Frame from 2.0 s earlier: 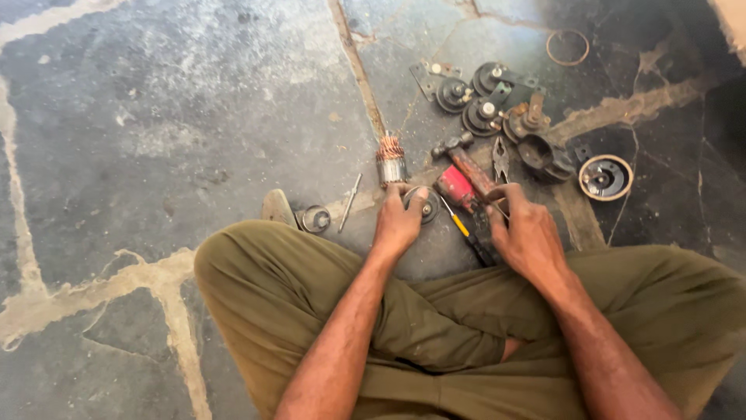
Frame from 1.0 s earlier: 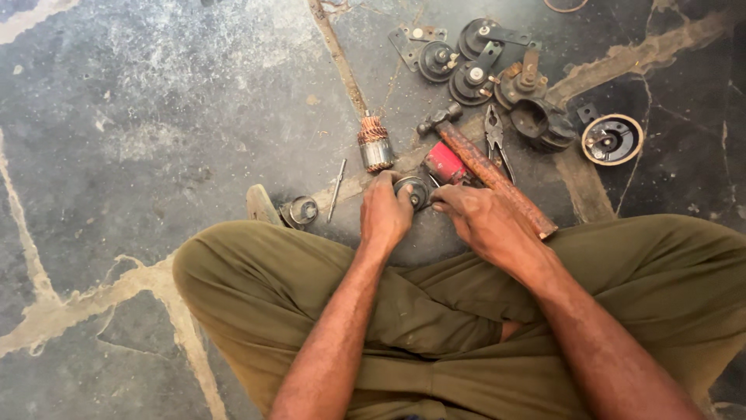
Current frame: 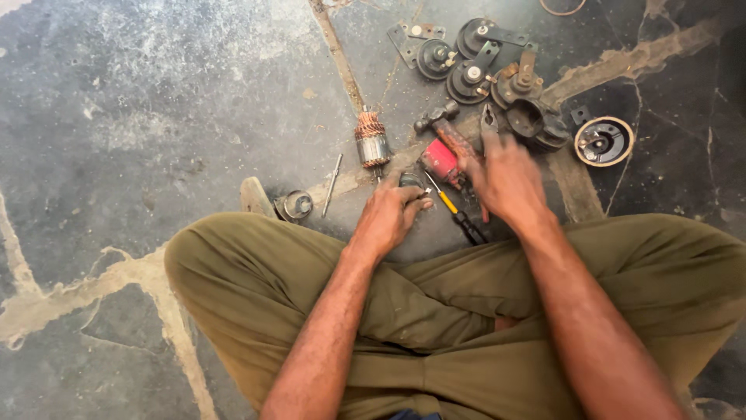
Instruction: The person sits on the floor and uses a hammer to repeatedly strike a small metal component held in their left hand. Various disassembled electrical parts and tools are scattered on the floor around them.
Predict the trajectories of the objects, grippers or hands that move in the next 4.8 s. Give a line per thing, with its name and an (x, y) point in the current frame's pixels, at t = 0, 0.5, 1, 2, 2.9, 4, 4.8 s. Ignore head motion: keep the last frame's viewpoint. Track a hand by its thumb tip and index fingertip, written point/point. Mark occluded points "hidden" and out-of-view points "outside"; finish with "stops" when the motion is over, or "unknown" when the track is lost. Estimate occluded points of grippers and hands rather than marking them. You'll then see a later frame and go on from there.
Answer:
ball-peen hammer with wooden handle: (464, 152) (537, 164) (521, 218) (476, 219) (490, 173) (490, 173) (472, 154)
round metal gear component: (411, 184) (416, 179) (419, 182) (424, 189) (426, 187) (390, 163) (411, 198)
left hand: (429, 204)/(424, 194) (437, 198)/(433, 191) (439, 200)/(436, 192) (433, 202)/(431, 195) (435, 202)/(426, 167) (362, 137)/(381, 152) (408, 173)/(408, 180)
right hand: (461, 161)/(481, 139) (528, 195)/(534, 179) (516, 250)/(535, 193) (477, 248)/(488, 197) (440, 211)/(454, 210) (443, 198)/(455, 199) (482, 173)/(485, 162)

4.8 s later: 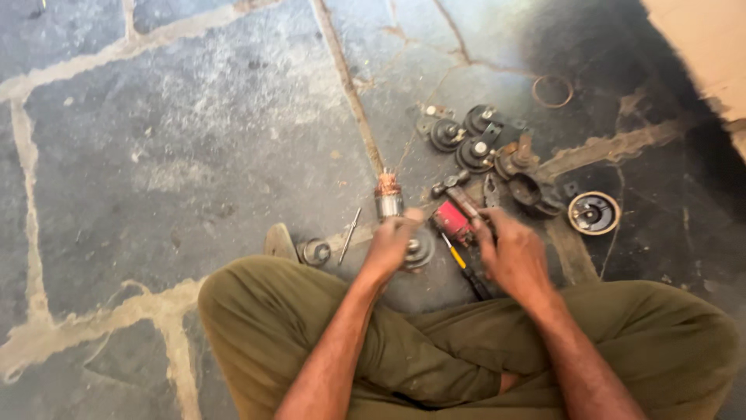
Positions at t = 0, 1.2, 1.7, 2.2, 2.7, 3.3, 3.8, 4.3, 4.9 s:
ball-peen hammer with wooden handle: (470, 210) (486, 216) (486, 216) (486, 216) (486, 216) (481, 184) (475, 266) (492, 250) (469, 264)
round metal gear component: (416, 249) (419, 253) (430, 239) (428, 240) (429, 229) (432, 228) (433, 235) (432, 223) (435, 234)
left hand: (414, 226)/(413, 233) (404, 249)/(421, 230) (429, 247)/(435, 223) (420, 243)/(429, 224) (439, 248)/(439, 242) stops
right hand: (478, 227)/(480, 218) (450, 237)/(456, 233) (436, 250)/(443, 244) (439, 250)/(443, 245) (445, 238)/(447, 223) (492, 193)/(493, 174) (494, 315)/(502, 255) (506, 300)/(524, 245) (482, 295)/(491, 239)

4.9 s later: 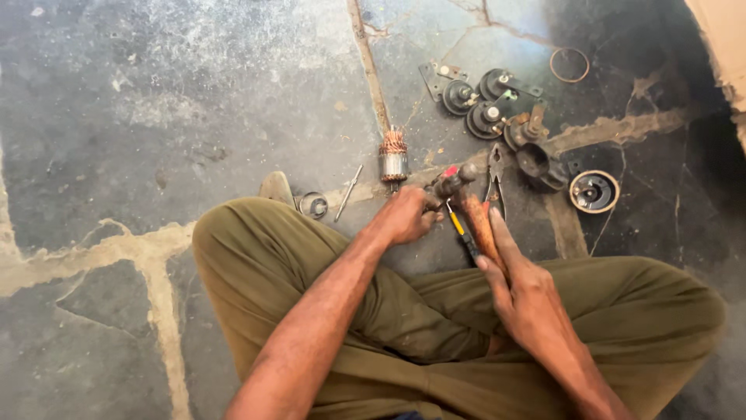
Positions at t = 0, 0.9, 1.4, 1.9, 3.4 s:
ball-peen hammer with wooden handle: (478, 222) (495, 158) (482, 153) stops
round metal gear component: (431, 198) (434, 197) (434, 198) (442, 199) (370, 139)
left hand: (437, 212)/(438, 209) (439, 215)/(437, 208) (441, 212)/(434, 182) (450, 193)/(431, 189) (353, 105)/(363, 108)
right hand: (483, 258)/(499, 201) (505, 199)/(518, 158) (453, 200)/(451, 168) (467, 225)/(471, 226) (386, 171)/(409, 147)

